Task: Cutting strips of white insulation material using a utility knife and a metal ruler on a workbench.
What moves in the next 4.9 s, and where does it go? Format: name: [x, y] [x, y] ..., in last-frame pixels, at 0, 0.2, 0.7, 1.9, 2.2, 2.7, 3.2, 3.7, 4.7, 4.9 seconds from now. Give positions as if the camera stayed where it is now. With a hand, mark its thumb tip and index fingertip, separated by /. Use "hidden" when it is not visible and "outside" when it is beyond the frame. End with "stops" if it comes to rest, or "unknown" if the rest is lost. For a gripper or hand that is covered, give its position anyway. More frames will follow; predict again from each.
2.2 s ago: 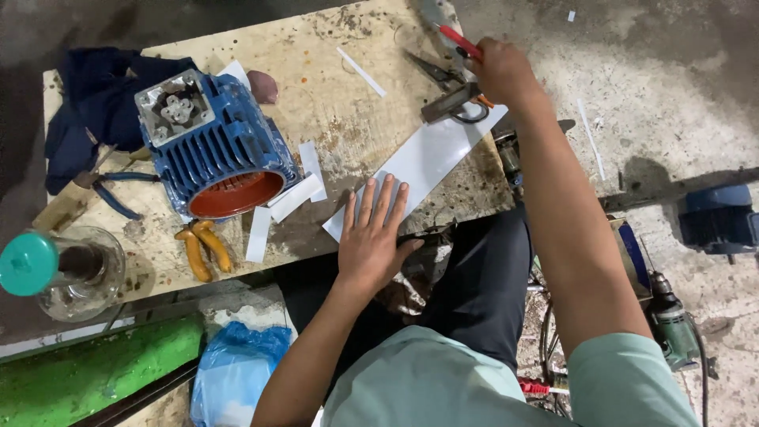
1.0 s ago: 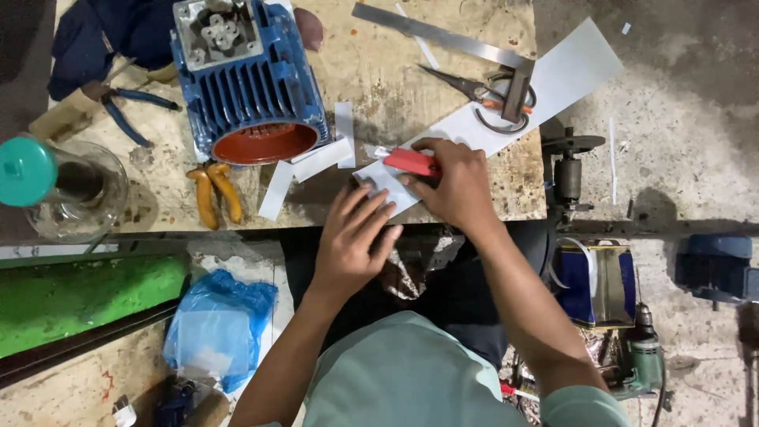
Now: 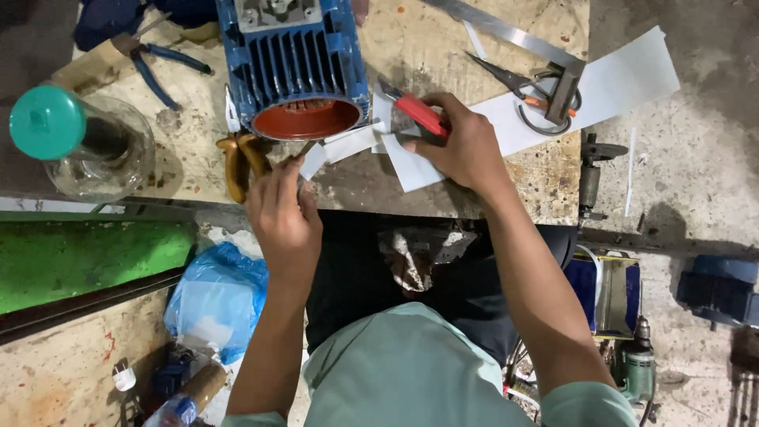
red utility knife: [420, 114] [429, 132] [430, 153] [464, 154] [491, 124] [458, 154] [435, 176] [485, 147] [438, 180] [438, 182]
long white insulation sheet: [522, 119] [526, 126] [535, 130] [556, 127] [539, 127] [529, 126] [532, 123] [539, 117] stops
small white insulation strip: [312, 163] [309, 162] [308, 166] [445, 142] [451, 149] [409, 190] [420, 194] [419, 179] [415, 190] [415, 190]
left hand: [300, 183]/[301, 157] [301, 186]/[299, 158] [299, 195]/[297, 160] [430, 176]/[428, 153] [421, 192]/[422, 169] [412, 204]/[400, 187] [414, 207]/[408, 182] [429, 223]/[423, 186] [414, 221]/[412, 190] [410, 219]/[408, 194]
right hand: [404, 150]/[418, 106] [411, 171]/[425, 121] [414, 187]/[430, 136] [449, 159]/[444, 150] [447, 158]/[461, 148] [445, 176]/[458, 148] [437, 190]/[429, 165] [475, 159]/[478, 136] [430, 196]/[429, 166] [430, 197]/[427, 170]

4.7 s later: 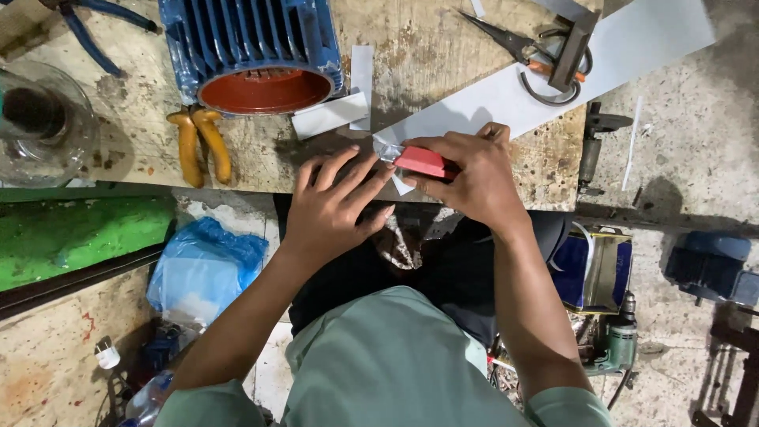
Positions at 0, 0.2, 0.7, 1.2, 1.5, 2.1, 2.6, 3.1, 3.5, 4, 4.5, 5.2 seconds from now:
red utility knife: [421, 161] [420, 164] [422, 163] [425, 157] [426, 158] [426, 158] [426, 157] [426, 158] [425, 158] [425, 158] [424, 158] [463, 131]
left hand: [393, 207]/[391, 172] [389, 205]/[387, 176] [385, 199]/[387, 172] [384, 198]/[392, 168] [383, 199]/[393, 169] [383, 198]/[393, 168] [384, 199]/[394, 168] [380, 198]/[395, 167] [380, 198]/[395, 167] [378, 196]/[395, 168] [385, 201]/[395, 169] [398, 178]/[387, 159]
right hand: [411, 179]/[410, 145] [412, 179]/[408, 149] [408, 182]/[406, 146] [412, 186]/[421, 131] [412, 187]/[421, 133] [414, 186]/[422, 135] [414, 185]/[423, 134] [411, 187]/[423, 135] [412, 185]/[423, 136] [411, 189]/[423, 136] [411, 187]/[424, 136] [445, 155]/[449, 114]

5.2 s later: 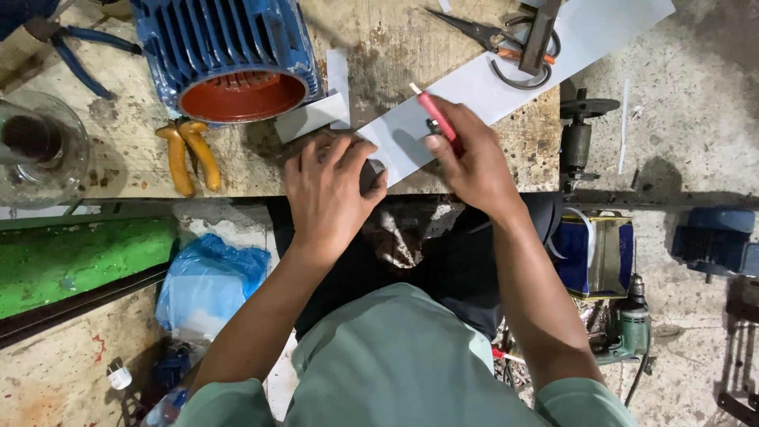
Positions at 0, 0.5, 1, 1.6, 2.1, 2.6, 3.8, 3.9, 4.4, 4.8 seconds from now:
red utility knife: [436, 117] [397, 147] [384, 155] [408, 191] [427, 205] [420, 110] [426, 117] stops
left hand: [382, 171]/[368, 153] [388, 179]/[369, 155] [379, 190]/[367, 154] [380, 179]/[370, 155] [387, 179]/[372, 158] [375, 180]/[381, 156] [401, 205]/[400, 151] [400, 205]/[399, 150] [395, 201]/[393, 147] [384, 179]/[390, 149]
right hand: [422, 142]/[421, 102] [410, 181]/[401, 138] [393, 178]/[385, 136] [423, 225]/[413, 181] [436, 238]/[435, 194] [403, 147]/[436, 96] [410, 164]/[431, 98] [408, 167]/[431, 98] [404, 171]/[430, 100] [406, 173]/[430, 101]

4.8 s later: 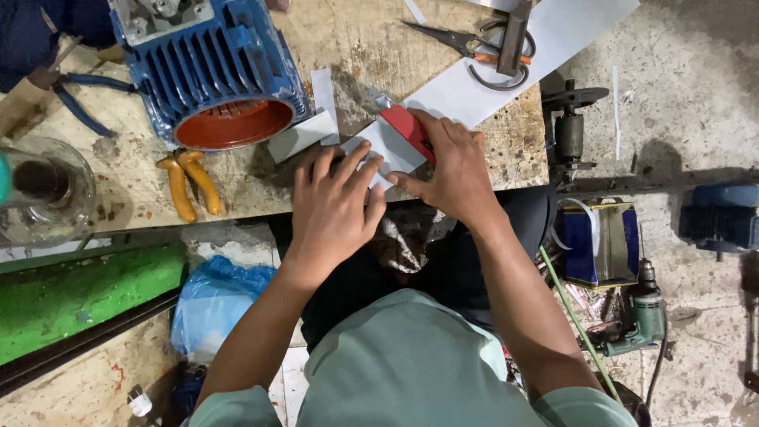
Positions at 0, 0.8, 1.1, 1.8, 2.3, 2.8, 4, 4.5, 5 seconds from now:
red utility knife: [407, 128] [395, 147] [390, 145] [410, 176] [426, 195] [409, 115] [418, 114] stops
small white insulation strip: [371, 163] [377, 166] [379, 163] [382, 168] [382, 165] [383, 165] [385, 152] stops
left hand: [375, 190]/[378, 160] [389, 175]/[373, 165] [389, 182]/[375, 161] [396, 171]/[373, 165] [390, 172]/[372, 166] [366, 169]/[371, 140] [373, 177]/[391, 147] stops
right hand: [397, 182]/[412, 112] [413, 177]/[398, 140] [406, 180]/[390, 138] [434, 215]/[412, 171] [448, 233]/[429, 189] [394, 163]/[420, 98] [405, 162]/[421, 97] stops

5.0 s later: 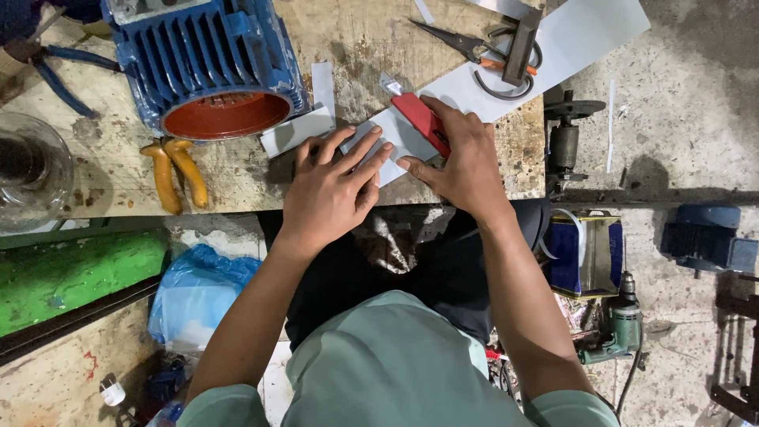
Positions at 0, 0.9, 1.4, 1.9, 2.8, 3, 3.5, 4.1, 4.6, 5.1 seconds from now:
red utility knife: [419, 120] [420, 120] [420, 119] [420, 121] [407, 134] [406, 135] [417, 152] [440, 193] [413, 115] [417, 108]
long white insulation sheet: [500, 91] [503, 92] [503, 90] [505, 89] [504, 87] [503, 88] [504, 87] [504, 90] [483, 96] [477, 98]
small white insulation strip: [383, 155] [385, 156] [386, 156] [390, 148] [391, 156] [391, 157] [393, 155] [395, 156] [373, 169] [382, 158]
left hand: [371, 179]/[389, 151] [371, 178]/[389, 153] [378, 168]/[389, 150] [398, 143]/[387, 132] [402, 162]/[388, 138] [402, 164]/[389, 136] [403, 162]/[387, 137] [404, 162]/[389, 135] [374, 186]/[368, 156] [403, 197]/[376, 154]
right hand: [399, 166]/[425, 99] [397, 165]/[425, 97] [396, 166]/[426, 96] [399, 168]/[427, 99] [426, 169]/[413, 129] [427, 172]/[410, 131] [437, 191]/[426, 153] [459, 229]/[444, 187] [416, 139]/[420, 109] [397, 150]/[427, 117]

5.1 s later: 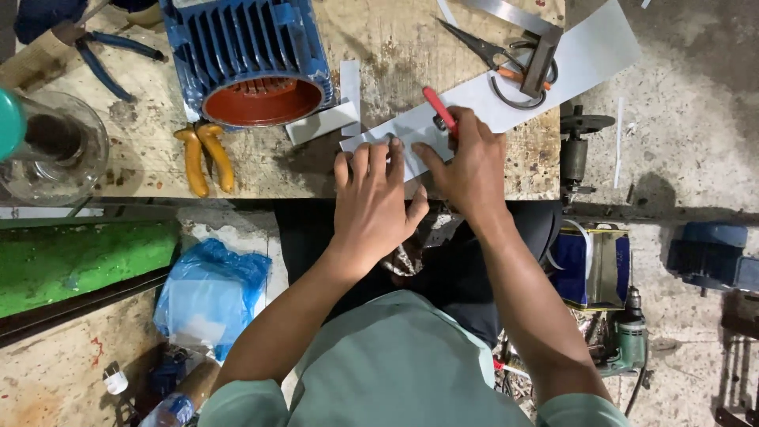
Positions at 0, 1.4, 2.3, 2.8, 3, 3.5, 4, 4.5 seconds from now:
red utility knife: [439, 109] [439, 139] [437, 140] [454, 114] [437, 135] [423, 134] [433, 154] [450, 188]
long white insulation sheet: [498, 101] [506, 100] [507, 100] [507, 98] [512, 98] stops
left hand: [423, 193]/[397, 151] [396, 184]/[409, 143] [406, 162]/[405, 143] [415, 161]/[402, 142] [416, 163]/[403, 143] [412, 164]/[404, 142] [404, 157]/[405, 141] [417, 160]/[403, 144]
right hand: [417, 149]/[447, 118] [424, 168]/[438, 126] [425, 169]/[440, 126] [463, 149]/[460, 102] [458, 170]/[445, 126] [443, 174]/[422, 131] [457, 200]/[433, 156] [472, 234]/[450, 188]

